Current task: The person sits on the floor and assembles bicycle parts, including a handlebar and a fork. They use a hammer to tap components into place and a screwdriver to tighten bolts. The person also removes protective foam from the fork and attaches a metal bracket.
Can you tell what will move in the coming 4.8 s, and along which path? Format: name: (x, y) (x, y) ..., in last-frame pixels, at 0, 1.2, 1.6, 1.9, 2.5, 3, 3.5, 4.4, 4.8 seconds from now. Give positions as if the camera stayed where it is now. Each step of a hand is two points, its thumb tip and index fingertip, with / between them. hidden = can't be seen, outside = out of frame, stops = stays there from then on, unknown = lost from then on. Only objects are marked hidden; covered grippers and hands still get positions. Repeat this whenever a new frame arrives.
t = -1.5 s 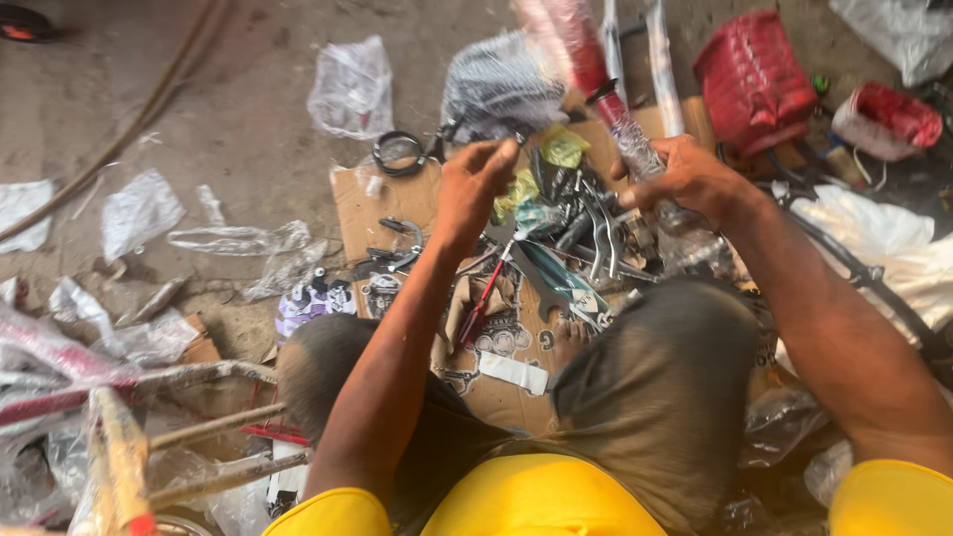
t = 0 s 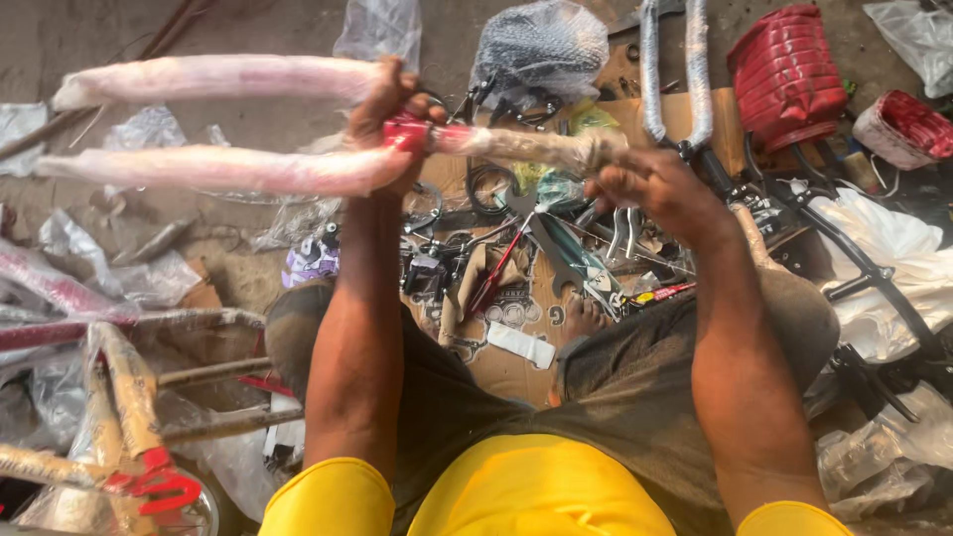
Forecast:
red bicycle fork with bubble-wrapped legs: (335, 131) (322, 131) (318, 133) (331, 145) (339, 145) (339, 138) (362, 153) (352, 166) (366, 158)
strip of clear plastic wrap with brown paper: (573, 149) (597, 173) (595, 142) (540, 227) (558, 203) (538, 188) (524, 160) (496, 214) (518, 154)
black metal headset rings: hidden hidden hidden (586, 159) (601, 210) (609, 230) (618, 253) (597, 178) (580, 161)
left hand: (378, 76)/(397, 59) (403, 110)/(419, 98) (392, 104)/(413, 99) (402, 95)/(419, 105) (428, 115)/(440, 99) (438, 108)/(444, 94) (419, 122)/(445, 104) (435, 115)/(438, 112) (445, 117)/(449, 125)
right hand: (605, 167)/(589, 163) (630, 168)/(618, 159) (655, 94)/(641, 104) (543, 293)/(543, 280) (569, 207)/(563, 225) (552, 217)/(551, 219) (560, 171)/(546, 177) (501, 225)/(500, 223) (539, 153)/(524, 157)

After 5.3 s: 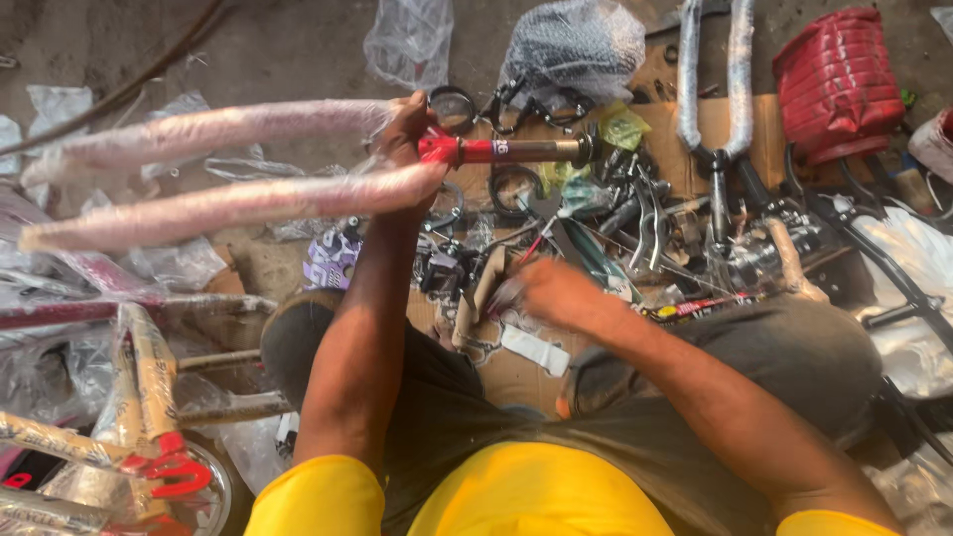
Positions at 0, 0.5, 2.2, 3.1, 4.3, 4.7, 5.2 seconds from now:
red bicycle fork with bubble-wrapped legs: (345, 156) (373, 156) (392, 139) (393, 175) (411, 165) stops
strip of clear plastic wrap with brown paper: (503, 290) (555, 154) hidden hidden hidden hidden hidden
black metal headset rings: (587, 149) hidden hidden (514, 226) (546, 208) stops
left hand: (414, 98)/(416, 104) (466, 123)/(468, 114) (477, 122)/(499, 113) (472, 186)/(498, 191) (507, 179)/(551, 183) stops
right hand: (514, 287)/(512, 269) (535, 187)/(549, 157) (400, 111)/(397, 79) (522, 200)/(511, 208) (562, 207)/(560, 197) (561, 209)/(554, 199) (554, 203)/(560, 191)

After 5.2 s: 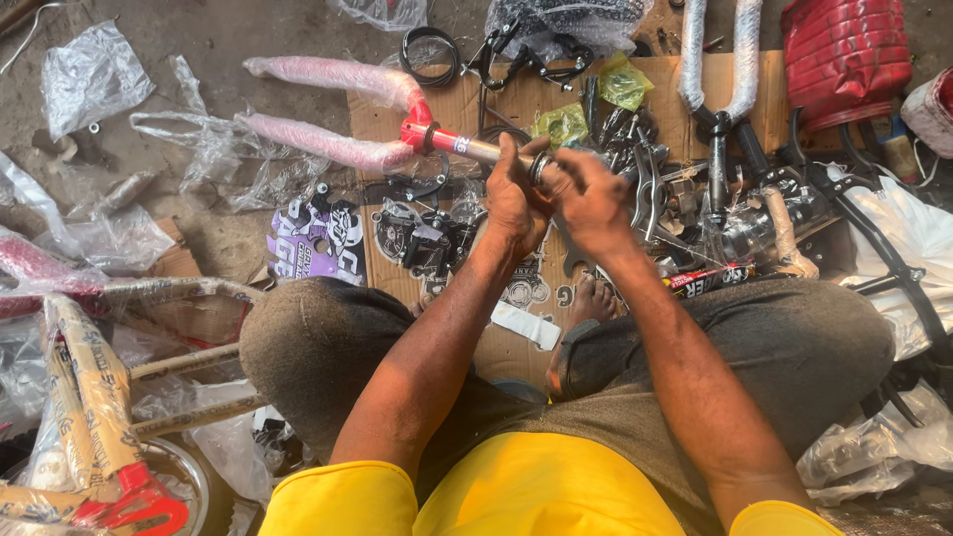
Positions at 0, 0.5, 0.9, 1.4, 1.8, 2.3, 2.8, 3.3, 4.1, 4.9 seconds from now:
left hand: (497, 139)/(547, 141) (496, 136)/(547, 138) (483, 144)/(547, 143) (484, 146)/(547, 139) (482, 145)/(547, 136) (481, 145)/(545, 138) (481, 141)/(552, 132) (481, 140)/(551, 135) (480, 139)/(547, 134) (476, 131)/(546, 126)
right hand: (557, 173)/(562, 159) (553, 178)/(559, 153) (537, 183)/(533, 164) (553, 155)/(543, 148) (560, 141)/(555, 106) (549, 150)/(550, 112) (555, 155)/(550, 136) (562, 152)/(553, 121) (564, 157)/(563, 111) (532, 189)/(539, 137)

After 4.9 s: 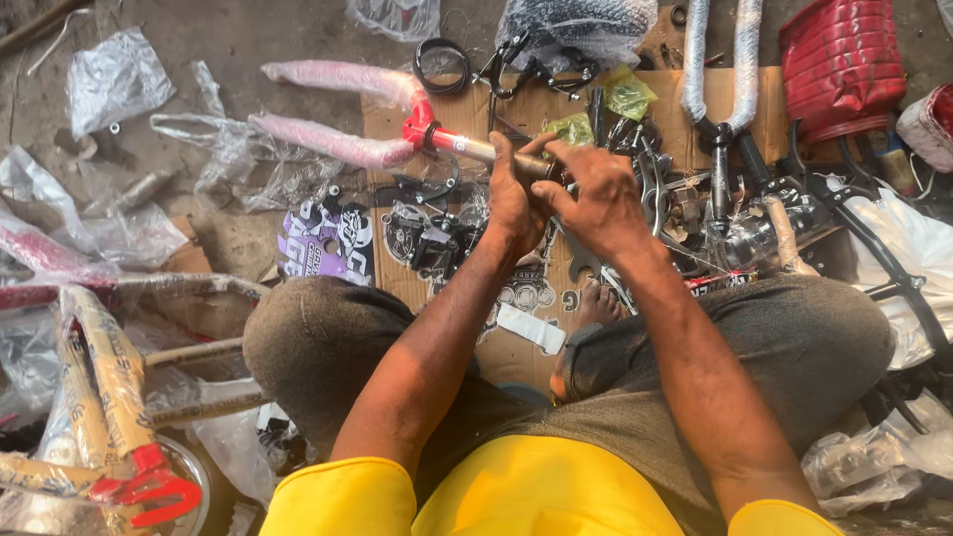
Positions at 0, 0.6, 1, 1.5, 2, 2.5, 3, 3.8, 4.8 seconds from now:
red bicycle fork with bubble-wrapped legs: (395, 119) (395, 117) (394, 116) (395, 113) (393, 114) (394, 118) (394, 118) (390, 116) (432, 97)
black metal headset rings: (557, 174) (557, 169) (551, 171) (549, 174) (544, 177) (553, 180) (542, 170) (525, 207) (522, 206)
left hand: (487, 136)/(554, 133) (490, 133)/(559, 130) (488, 134)/(556, 131) (489, 125)/(552, 119) (487, 128)/(551, 123) (494, 132)/(557, 134) (489, 132)/(552, 131) (479, 164)/(540, 181) (521, 172)/(533, 185)
right hand: (541, 191)/(549, 142) (570, 169)/(568, 140) (558, 171)/(565, 138) (555, 194)/(553, 166) (548, 193)/(548, 175) (569, 195)/(575, 188) (544, 187)/(553, 150) (541, 174)/(533, 145) (536, 176)/(521, 126)

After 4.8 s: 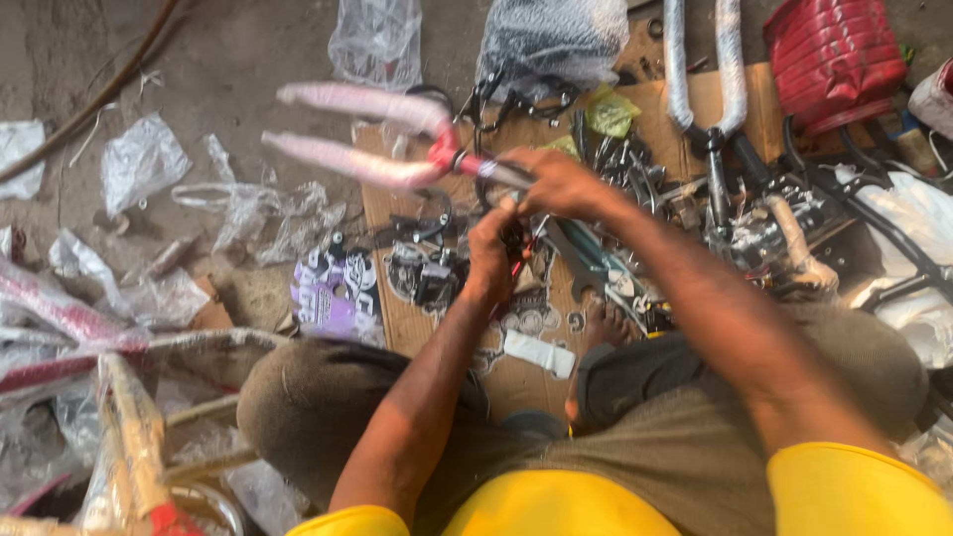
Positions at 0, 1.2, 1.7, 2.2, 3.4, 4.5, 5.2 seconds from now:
red bicycle fork with bubble-wrapped legs: (414, 143) (589, 62) stops
black bicycle fork with bubble-wrapped legs: (709, 107) (709, 107) (712, 100) (808, 108) (393, 194) (396, 185) (393, 196)
strip of clear plastic wrap with brown paper: hidden hidden hidden (774, 243) (544, 229) (482, 178) (515, 131)
black metal headset rings: (512, 235) (539, 255) (494, 260) (536, 262) hidden hidden hidden
left hand: (507, 203)/(521, 214) (547, 243)/(548, 239) (507, 251)/(504, 238) (556, 267)/(549, 256) (436, 157)/(440, 160) (414, 166)/(439, 171) (415, 175)/(448, 181)
right hand: (521, 206)/(503, 159) (687, 146)/(709, 119) (706, 165)/(715, 160) (772, 148)/(782, 148) (509, 311)/(497, 311) (517, 171)/(517, 149) (562, 111)/(550, 98)

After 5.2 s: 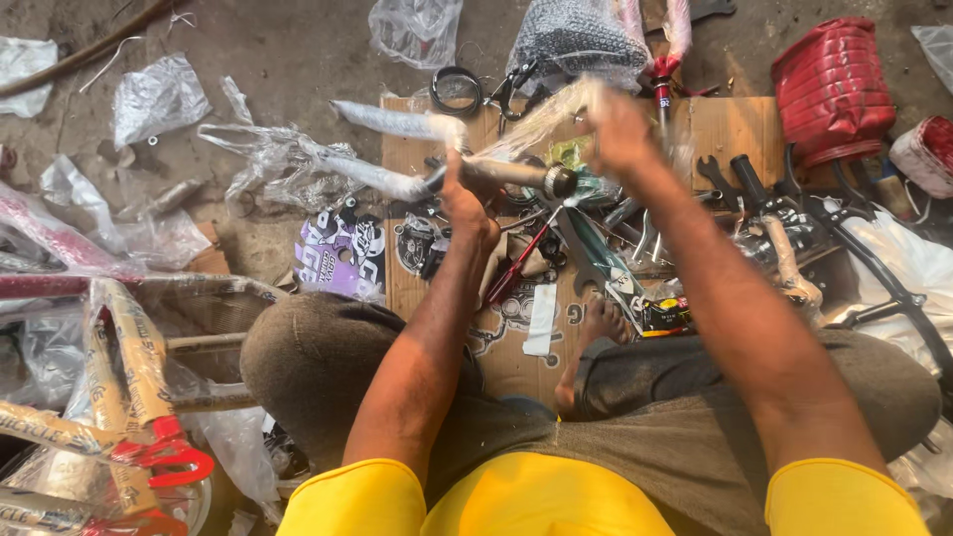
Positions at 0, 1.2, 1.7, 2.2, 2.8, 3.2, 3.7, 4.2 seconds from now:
black bicycle fork with bubble-wrapped legs: (429, 158) (445, 162) (450, 168) (453, 163) (435, 147) (430, 150) (429, 162) (432, 162)
strip of clear plastic wrap with brown paper: (548, 119) (555, 304) (679, 85) hidden hidden hidden hidden hidden
left hand: (447, 146)/(476, 158) (471, 157)/(499, 172) (478, 157)/(502, 171) (476, 148)/(500, 157) (501, 194)/(516, 194) (508, 177)/(523, 195) (535, 177)/(544, 191) (541, 188)/(545, 196)
right hand: (596, 105)/(585, 92) (552, 334)/(540, 324) outside (498, 115)/(488, 54) (528, 243)/(526, 248) (556, 217)/(543, 228) (573, 219)/(572, 205) (576, 223)/(573, 211)

